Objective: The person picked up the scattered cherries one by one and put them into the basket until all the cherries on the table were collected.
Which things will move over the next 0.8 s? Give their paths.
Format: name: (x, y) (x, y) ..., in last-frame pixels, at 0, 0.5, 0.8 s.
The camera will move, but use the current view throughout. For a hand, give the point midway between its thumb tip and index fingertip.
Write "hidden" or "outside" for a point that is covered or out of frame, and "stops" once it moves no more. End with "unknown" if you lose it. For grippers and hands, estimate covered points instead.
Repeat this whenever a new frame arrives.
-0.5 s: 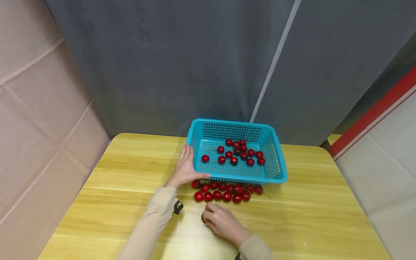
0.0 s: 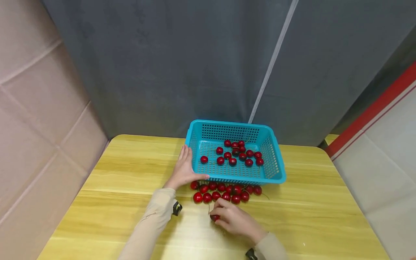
red cherry: (215, 217) (237, 178) (239, 155)
right hand: (212, 221) (234, 184) (236, 159)

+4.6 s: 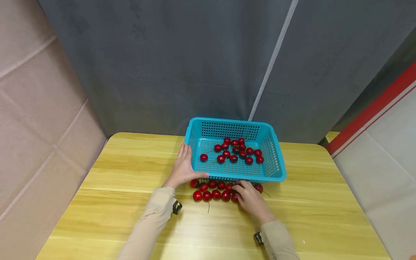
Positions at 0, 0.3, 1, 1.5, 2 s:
red cherry: (237, 188) (236, 188) (235, 198) (248, 150) (250, 132)
right hand: (234, 192) (234, 192) (231, 206) (244, 155) (248, 134)

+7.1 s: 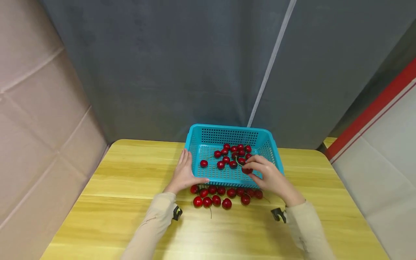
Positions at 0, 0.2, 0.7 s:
red cherry: (247, 169) (241, 156) (232, 144)
right hand: (245, 174) (240, 159) (230, 146)

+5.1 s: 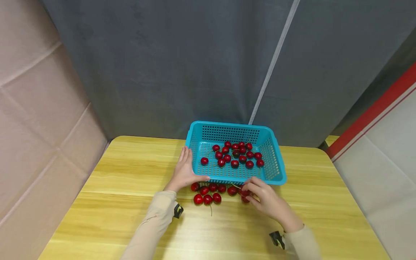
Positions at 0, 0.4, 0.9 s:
red cherry: (245, 191) (245, 162) (238, 140)
right hand: (244, 197) (244, 167) (235, 144)

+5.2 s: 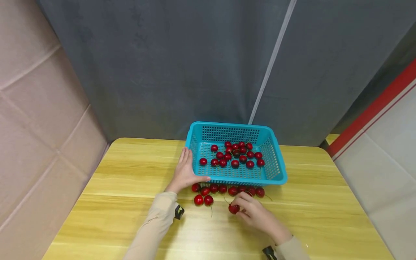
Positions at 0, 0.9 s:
red cherry: (233, 208) (235, 155)
right hand: (234, 212) (236, 158)

